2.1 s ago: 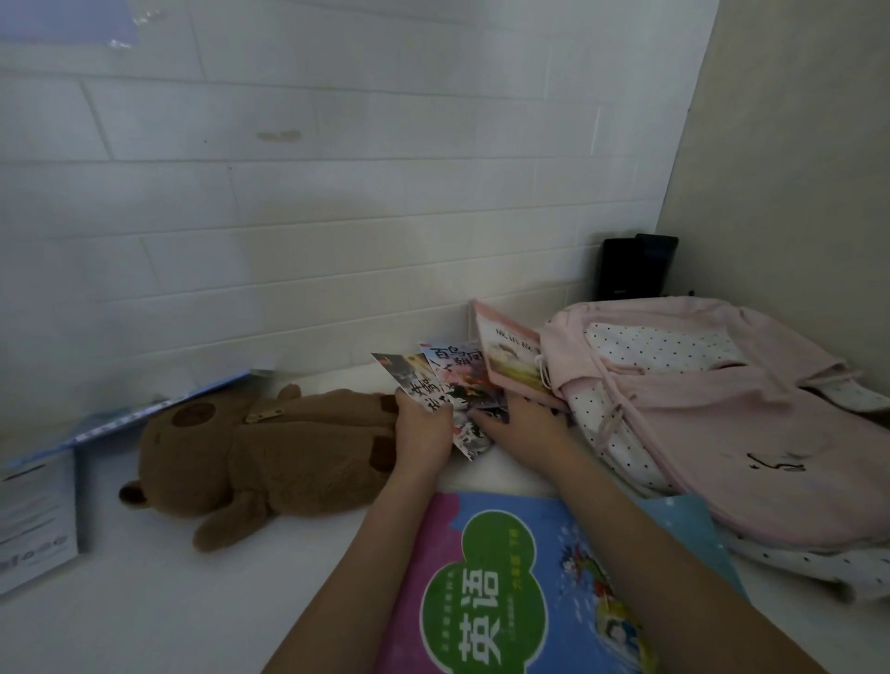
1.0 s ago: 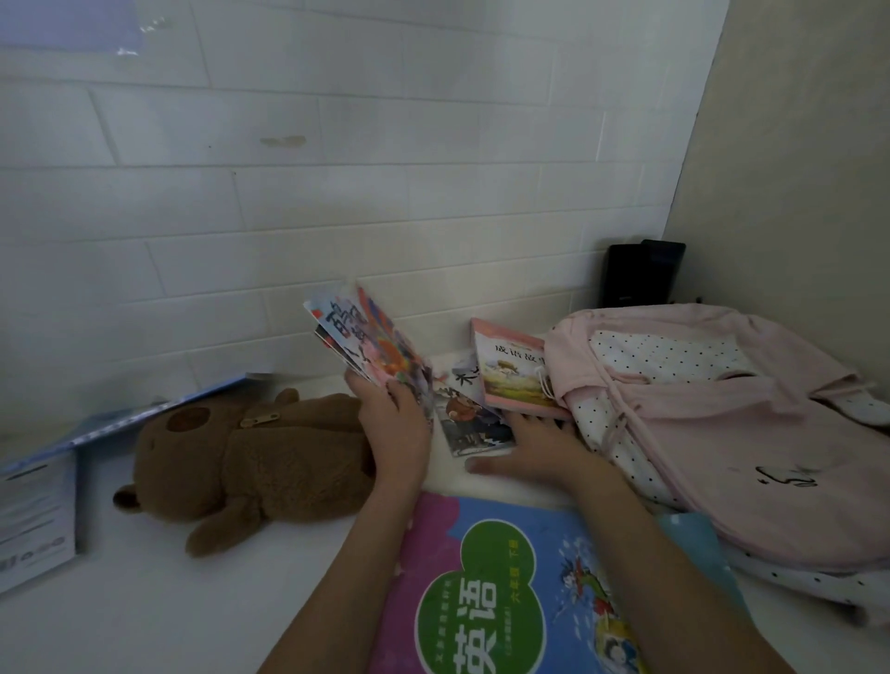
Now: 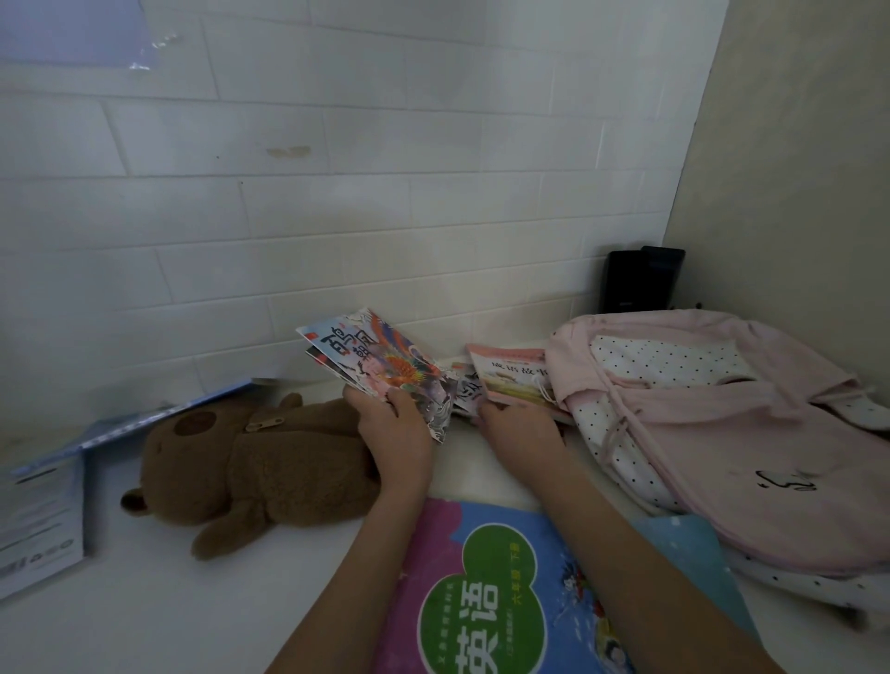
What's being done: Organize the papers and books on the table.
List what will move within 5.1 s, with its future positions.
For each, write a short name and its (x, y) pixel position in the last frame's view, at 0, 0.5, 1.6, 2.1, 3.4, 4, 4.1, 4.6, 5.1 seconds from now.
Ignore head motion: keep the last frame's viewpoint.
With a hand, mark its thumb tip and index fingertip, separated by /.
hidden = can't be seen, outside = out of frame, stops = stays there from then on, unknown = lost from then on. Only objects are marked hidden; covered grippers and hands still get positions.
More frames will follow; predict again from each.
colorful picture booklets: (380, 367) (375, 355) (385, 361) (341, 304) (419, 343) (408, 343) hidden hidden hidden
Mulan picture book: (469, 392) (520, 351) (435, 380) (424, 342) (497, 361) (482, 356) (469, 384) (495, 397) (487, 390)
pink storybook: (515, 378) (520, 335) (513, 376) stops
left hand: (386, 386)/(352, 373) (373, 387)/(327, 370) (433, 391)/(418, 370) (399, 364)/(386, 340) (455, 384)/(445, 362) (420, 357)/(375, 315) (432, 356)/(382, 321) (488, 389)/(478, 370) (471, 383)/(464, 377)
right hand: (488, 450)/(492, 426) (536, 395)/(532, 358) (467, 400)/(450, 391) (478, 378)/(477, 373) (566, 345)/(569, 345) (508, 387)/(525, 355) (506, 394)/(519, 350) (540, 355)/(526, 346) (506, 367)/(516, 357)

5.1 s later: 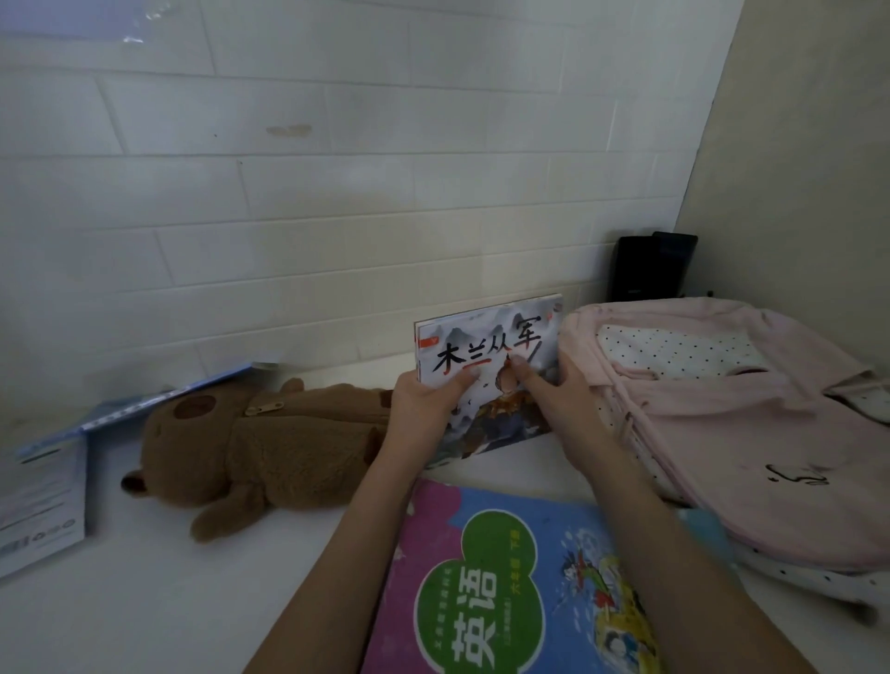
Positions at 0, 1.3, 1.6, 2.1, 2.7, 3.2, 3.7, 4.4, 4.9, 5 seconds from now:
Mulan picture book: (489, 378) (534, 578) stops
pink storybook: (517, 364) (517, 364) (507, 368) (509, 364) (462, 344) (444, 353) (441, 362) (434, 376) (518, 338) (520, 350)
blue book: (153, 400) (153, 400) (153, 400) (153, 400) (153, 400) (155, 405) (414, 374) (466, 351) (455, 284) (451, 312)
left hand: (472, 370)/(466, 364) (488, 451)/(447, 478) (493, 381)/(468, 371) (487, 370)/(493, 377) (429, 323)/(422, 320) (223, 360)/(232, 361) (464, 426)/(466, 424) (419, 376)/(425, 376) (451, 385)/(442, 364) (477, 394)/(461, 362)
right hand: (509, 354)/(519, 344) (512, 491)/(518, 451) (483, 405)/(509, 385) (516, 393)/(511, 378) (514, 383)/(496, 346) (504, 387)/(480, 356) (501, 388)/(468, 361) (445, 411)/(437, 375) (536, 325)/(531, 320) (544, 330)/(530, 323)

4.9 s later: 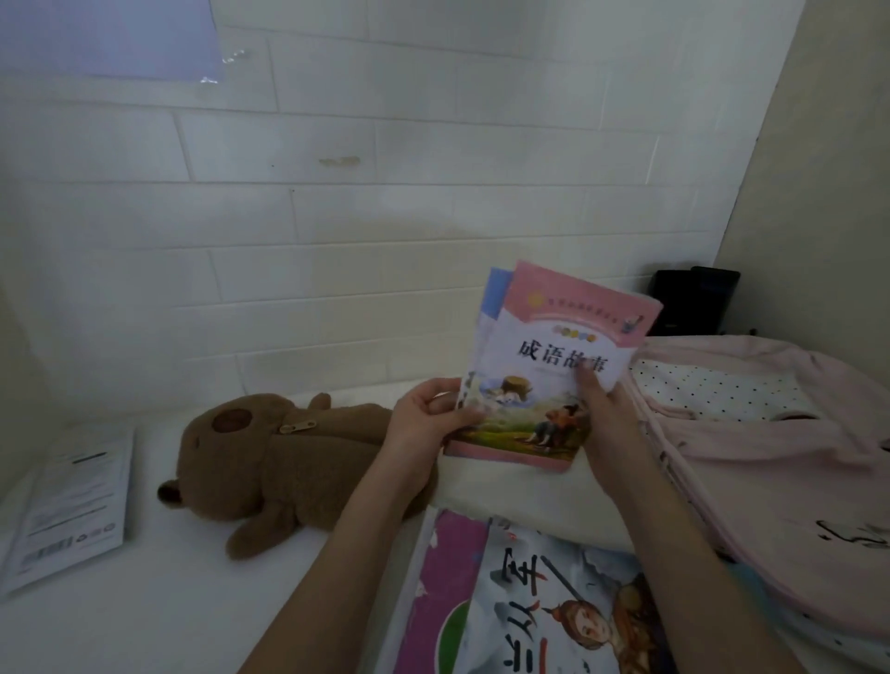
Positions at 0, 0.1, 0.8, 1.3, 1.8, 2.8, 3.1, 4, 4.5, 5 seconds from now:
Mulan picture book: (563, 611) (563, 611) (563, 611) (563, 611) (563, 611) outside hidden hidden hidden hidden
pink storybook: (549, 368) (553, 380) (538, 388) (575, 403) outside outside outside outside outside (648, 597)
blue book: (491, 313) (487, 341) hidden hidden hidden hidden hidden outside outside (807, 569)
English textbook and paper stack: (439, 598) (439, 598) (439, 598) (439, 598) (439, 598) outside outside outside (460, 430) (615, 338)
left hand: (482, 414)/(475, 392) (509, 424)/(494, 391) (520, 419)/(509, 398) (475, 324)/(516, 360) (538, 609)/(483, 557) outside outside outside (516, 647)/(509, 553) (568, 496)/(511, 394)
right hand: (573, 359)/(565, 352) (581, 365)/(565, 355) (551, 372)/(554, 359) (583, 338)/(590, 343) (548, 567)/(546, 480) (563, 652)/(644, 587) outside/(694, 668) outside (754, 600)/(699, 528) (709, 507)/(682, 414)

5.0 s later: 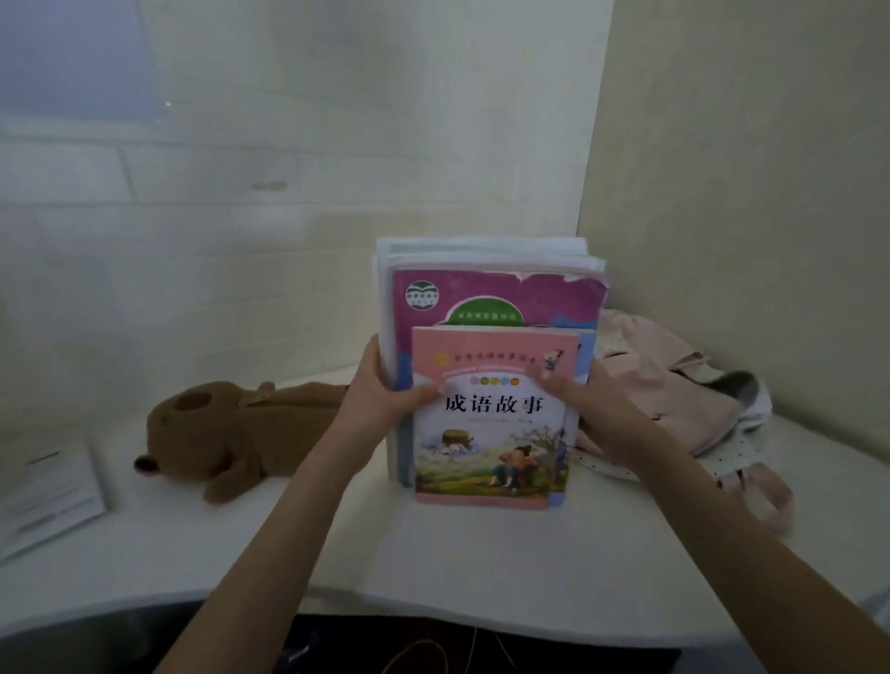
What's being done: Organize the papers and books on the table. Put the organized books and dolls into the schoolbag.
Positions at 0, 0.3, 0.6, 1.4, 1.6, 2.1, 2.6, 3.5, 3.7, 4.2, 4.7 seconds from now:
pink storybook: (491, 416) (489, 416) (488, 415) (455, 488) stops
blue book: (577, 403) (577, 382) (578, 366) (549, 532) (551, 536) hidden hidden hidden hidden hidden hidden
English textbook and paper stack: (487, 303) (493, 301) (494, 300) (456, 563) stops
brown capybara plush pouch: (250, 434) (250, 434) (250, 434) (250, 434) (250, 434) (250, 434) (250, 434) (261, 416) (258, 403) (347, 345) (443, 479)
white plastic packet: (49, 496) (49, 496) (49, 496) (49, 496) (49, 496) (49, 496) (49, 496) (149, 409) (153, 401) (271, 414) (291, 444)
left hand: (456, 390)/(420, 343) (469, 407)/(429, 360) (464, 414)/(457, 385) (426, 451)/(409, 468) (428, 449)/(377, 480) (425, 451)/(422, 418) (157, 445)/(81, 448) (174, 424)/(123, 437) (188, 427)/(138, 434) (304, 438)/(266, 438) (406, 378)/(419, 409)
right hand: (525, 376)/(524, 342) (514, 384)/(525, 373) (515, 406)/(525, 385) (477, 447)/(491, 468) (475, 450)/(505, 473) (446, 450)/(461, 417) (339, 452)/(345, 412) (272, 412)/(264, 390) (277, 390)/(265, 369) (371, 281)/(374, 286) (398, 405)/(408, 434)

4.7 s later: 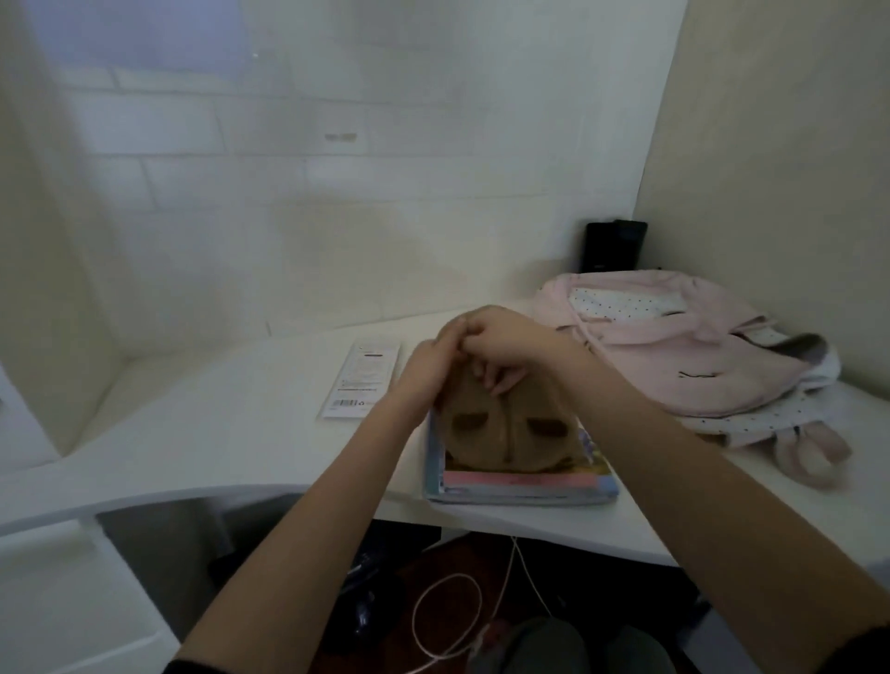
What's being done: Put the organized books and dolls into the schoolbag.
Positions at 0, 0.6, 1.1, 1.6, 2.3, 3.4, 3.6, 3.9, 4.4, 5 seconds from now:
pink storybook: (521, 479) (520, 483) (528, 488) (480, 410) hidden hidden hidden hidden (580, 513) (575, 458)
English textbook and paper stack: (517, 496) (511, 497) (496, 499) (462, 245) (500, 248) hidden hidden hidden (514, 474) (503, 461)
brown capybara plush pouch: (503, 410) (505, 394) (510, 385) (542, 303) (561, 340) hidden hidden hidden (587, 403) (540, 376)
pink polka-dot backpack: (674, 352) (674, 352) (674, 352) (674, 352) (674, 352) (586, 339) (534, 356) (489, 348) (546, 284) (549, 266)
left hand: (471, 319)/(480, 350) (447, 342)/(437, 376) (480, 367)/(459, 368) (512, 307)/(480, 276) (553, 324)/(509, 292) (562, 366)/(582, 343) (547, 396)/(527, 401) (487, 216)/(477, 251) (586, 242)/(564, 244) (582, 173)/(585, 199)
right hand: (463, 344)/(471, 370) (526, 353)/(565, 362) (545, 349)/(590, 351) (580, 289)/(573, 295) (584, 304)/(590, 305) unknown

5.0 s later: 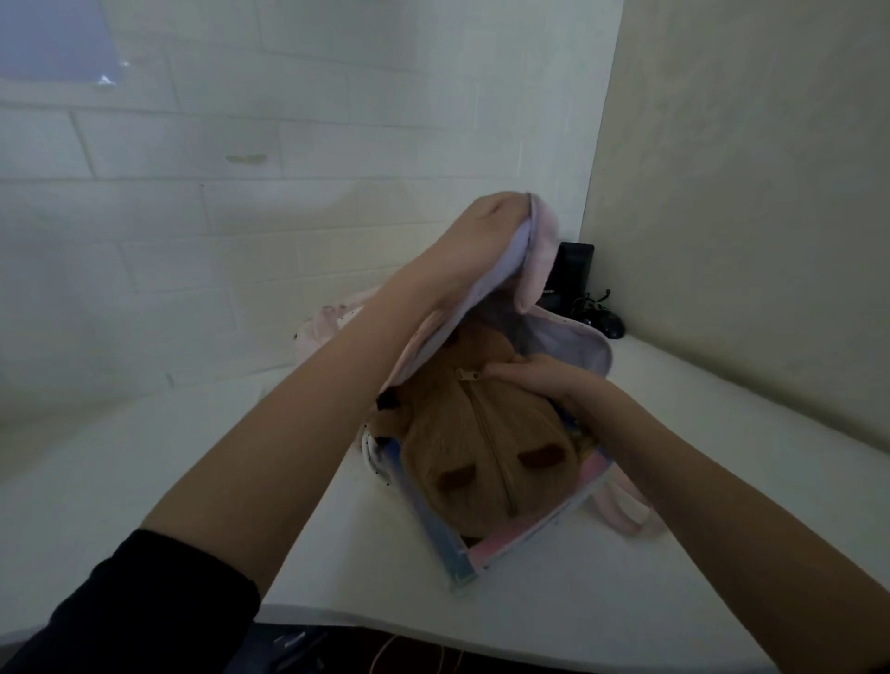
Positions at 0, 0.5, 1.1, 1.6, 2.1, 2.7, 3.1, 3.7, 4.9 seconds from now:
English textbook and paper stack: (442, 535) hidden hidden (377, 447) (407, 455) (454, 441) (454, 449) (576, 471) (576, 471)
white plastic packet: (273, 440) (273, 440) (273, 440) (273, 440) (273, 440) (273, 440) (273, 440) (285, 450) (515, 227)
pink polka-dot backpack: (480, 313) (455, 344) (432, 374) (461, 395) (458, 397) (469, 384) (486, 379) (480, 423) (472, 453)

